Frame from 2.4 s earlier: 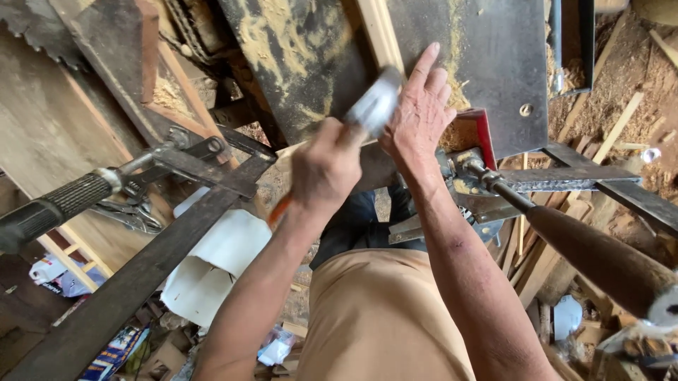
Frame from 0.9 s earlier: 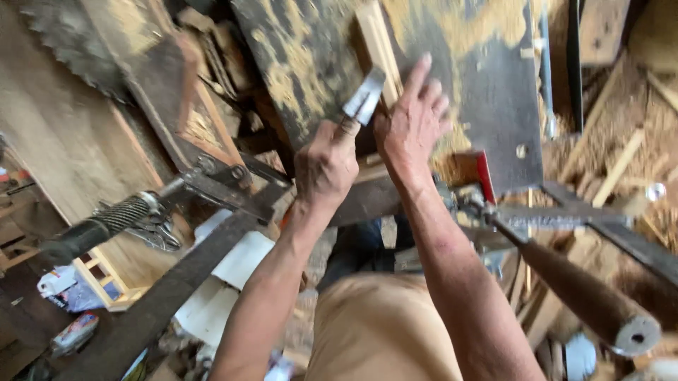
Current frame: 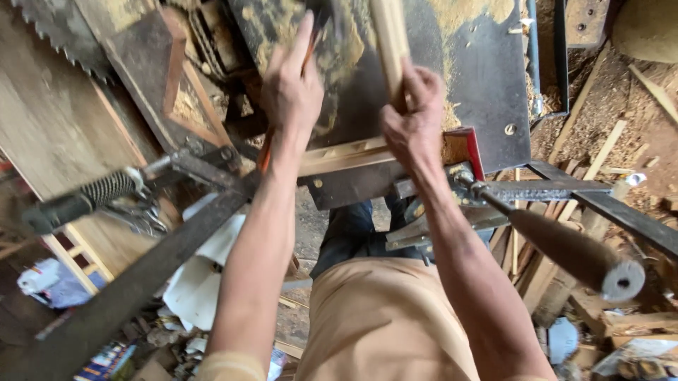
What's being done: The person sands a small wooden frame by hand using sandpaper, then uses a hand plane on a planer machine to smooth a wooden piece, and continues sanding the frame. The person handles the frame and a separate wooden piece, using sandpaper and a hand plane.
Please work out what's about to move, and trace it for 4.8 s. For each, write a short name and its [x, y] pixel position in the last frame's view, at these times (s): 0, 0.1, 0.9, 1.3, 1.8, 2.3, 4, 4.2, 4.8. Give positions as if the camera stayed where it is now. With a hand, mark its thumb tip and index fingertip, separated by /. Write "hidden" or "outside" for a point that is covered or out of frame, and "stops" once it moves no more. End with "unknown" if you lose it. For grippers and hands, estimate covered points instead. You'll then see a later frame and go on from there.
hammer with orange handle: [302, 69] [303, 68] [182, 364] hidden hidden hidden hidden hidden hidden
small L-shaped wooden rail frame: [398, 90] [412, 104] outside outside outside outside outside outside outside
left hand: [306, 49]/[304, 19] [320, 52]/[309, 14] outside outside outside outside unknown
right hand: [390, 108]/[403, 56] [401, 120]/[420, 65] outside/[253, 371] outside outside outside [9, 129]/[16, 131] [9, 138]/[26, 144] [48, 127]/[47, 140]

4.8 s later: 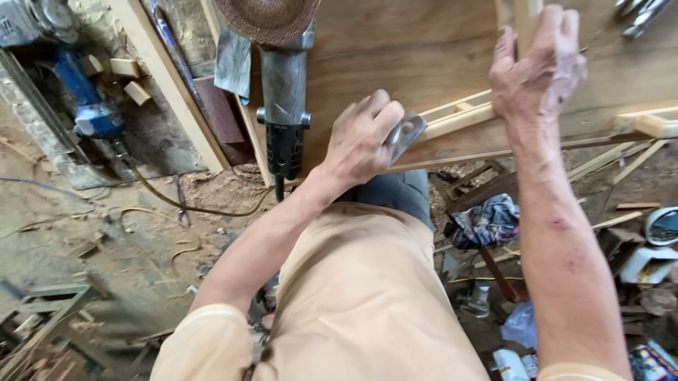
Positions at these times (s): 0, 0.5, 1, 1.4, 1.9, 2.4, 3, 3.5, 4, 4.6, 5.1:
small L-shaped wooden rail frame: [482, 106] [472, 103] [473, 101] [515, 100] [517, 94] [524, 86] [501, 93] [537, 126] [566, 163] [596, 38] [570, 54]
folded blue-grey sandpaper: [405, 135] [382, 133] [390, 141] [416, 143] [515, 112] [486, 108] [506, 107] [357, 160] [447, 158] [452, 130] [448, 171]
left hand: [410, 126]/[391, 125] [380, 128]/[365, 136] [386, 137]/[390, 140] [406, 138]/[397, 149] [503, 100]/[545, 99] [465, 112]/[494, 88] [500, 98]/[516, 94] [359, 146]/[348, 145] [439, 140]/[441, 130] [440, 120]/[440, 114] [447, 156]/[439, 151]
right hand: [508, 21]/[541, 10] [503, 16]/outside [493, 14]/[528, 11] [530, 17]/[546, 51] [499, 30]/[531, 54] [528, 14]/[504, 34] [484, 20]/[505, 47] [581, 62]/[635, 40] [485, 132]/[473, 120] [494, 52]/[470, 46] [497, 50]/[468, 49]

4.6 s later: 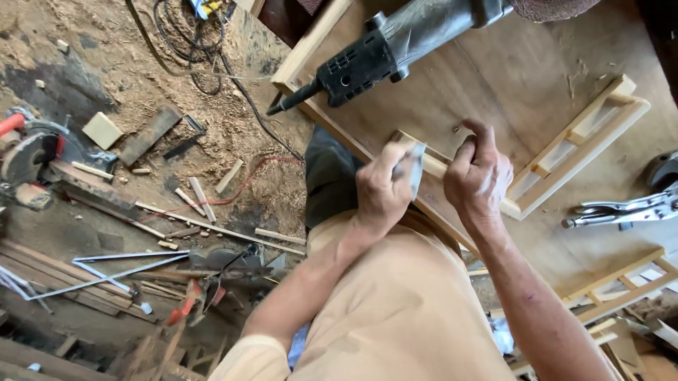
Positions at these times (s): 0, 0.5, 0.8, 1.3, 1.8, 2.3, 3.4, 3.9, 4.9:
small L-shaped wooden rail frame: [524, 190] [507, 186] [504, 192] [509, 185] [506, 177] [514, 180] [512, 183] [516, 189] [519, 193]
folded blue-grey sandpaper: [412, 166] [369, 194] [406, 168] [395, 184] [405, 171] [409, 164] [368, 150] [381, 151] [393, 143]
left hand: [412, 152]/[416, 147] [380, 182]/[375, 174] [402, 152]/[404, 147] [395, 160]/[399, 162] [389, 171]/[406, 151] [383, 170]/[413, 142] [367, 152]/[356, 125] [368, 155]/[389, 142] [372, 142]/[396, 135]

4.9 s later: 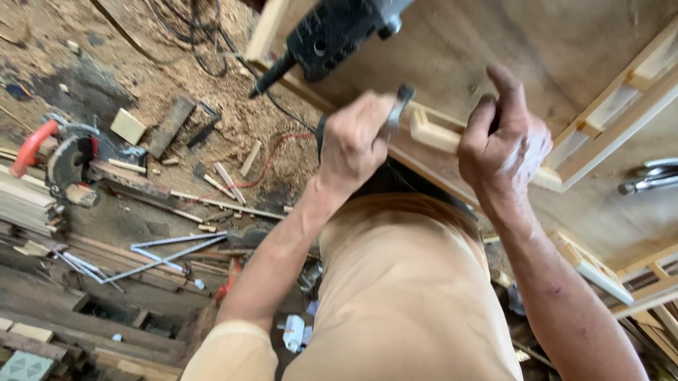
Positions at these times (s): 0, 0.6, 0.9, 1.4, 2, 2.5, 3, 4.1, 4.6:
small L-shaped wooden rail frame: [561, 161] [568, 160] [571, 159] [582, 165] [531, 125] [538, 144] [602, 123] [583, 139] [561, 152]
folded blue-grey sandpaper: [395, 111] [410, 100] [405, 95] [345, 165] [486, 88] [488, 112] [586, 104] [523, 145] [527, 150]
left hand: [371, 113]/[398, 101] [391, 101]/[415, 86] [403, 94]/[414, 89] [345, 164]/[341, 161] [501, 93]/[485, 78] [490, 118]/[503, 97] [586, 101]/[575, 110] [504, 142]/[514, 147] [517, 143]/[505, 160]
right hand: [493, 103]/[486, 72] [491, 106]/[489, 72] [485, 100]/[484, 69] [433, 139]/[452, 92] outside/[590, 27] [664, 61]/[645, 81] outside outside outside

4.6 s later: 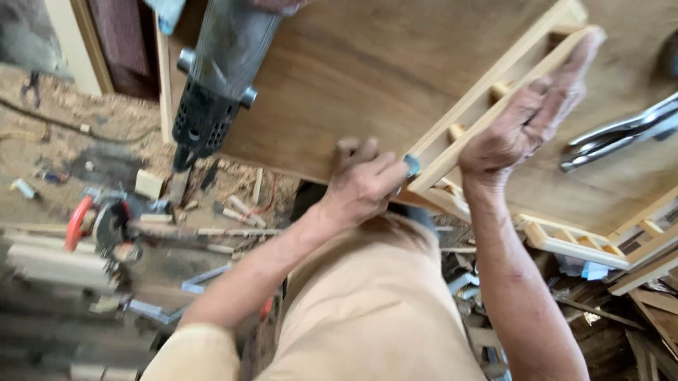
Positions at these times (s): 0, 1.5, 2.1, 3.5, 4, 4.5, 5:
small L-shaped wooden rail frame: [445, 159] [429, 136] [444, 173] [441, 137] [452, 132] [444, 141] [455, 143]
folded blue-grey sandpaper: [409, 166] [442, 176] [572, 104] [631, 20] [546, 129] [615, 88] outside
left hand: [396, 163]/[394, 179] [447, 179]/[428, 173] [580, 97]/[539, 99] [607, 28]/[604, 22] [525, 142]/[534, 122] [613, 83]/[602, 62] outside
right hand: [544, 86]/[590, 44] [436, 193]/[444, 176] [451, 188]/[459, 168] [428, 185]/[444, 168] [428, 189]/[453, 171] [438, 175]/[447, 164] [457, 185]/[462, 173]

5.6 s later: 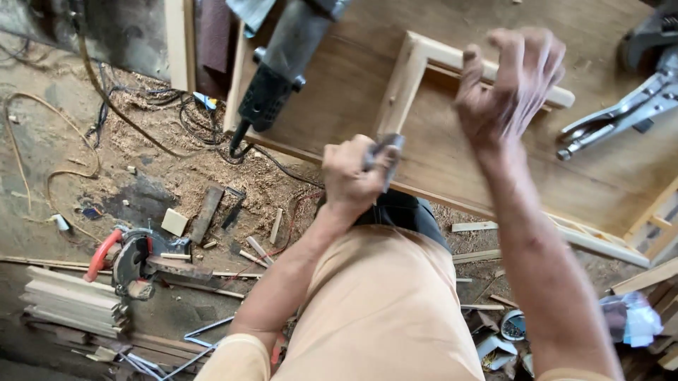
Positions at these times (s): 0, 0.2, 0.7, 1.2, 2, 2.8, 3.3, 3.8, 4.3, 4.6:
small L-shaped wooden rail frame: [422, 64] [419, 57] [424, 51] [416, 54] [420, 55] [416, 57] [417, 52] [418, 52] [476, 169] [472, 252]
folded blue-grey sandpaper: [386, 156] [375, 159] [416, 71] [396, 112] [369, 169] [369, 141] [411, 79] [385, 151] [352, 219] [343, 260]
left hand: [396, 152]/[371, 162] [384, 150]/[363, 168] [409, 71]/[412, 47] [390, 118]/[389, 95] [376, 161]/[355, 175] [357, 142]/[366, 139] [402, 77]/[408, 55] [396, 147]/[379, 134] [379, 255]/[378, 197] [363, 287]/[376, 261]
right hand: [475, 46]/[491, 46] [462, 42]/[469, 56] [466, 43]/[467, 65] [464, 46]/[472, 63] [461, 44]/[466, 64] [446, 49]/[471, 69] [428, 65]/[446, 54] [424, 64]/[461, 59] [557, 145]/[518, 139] [549, 267]/[509, 237]

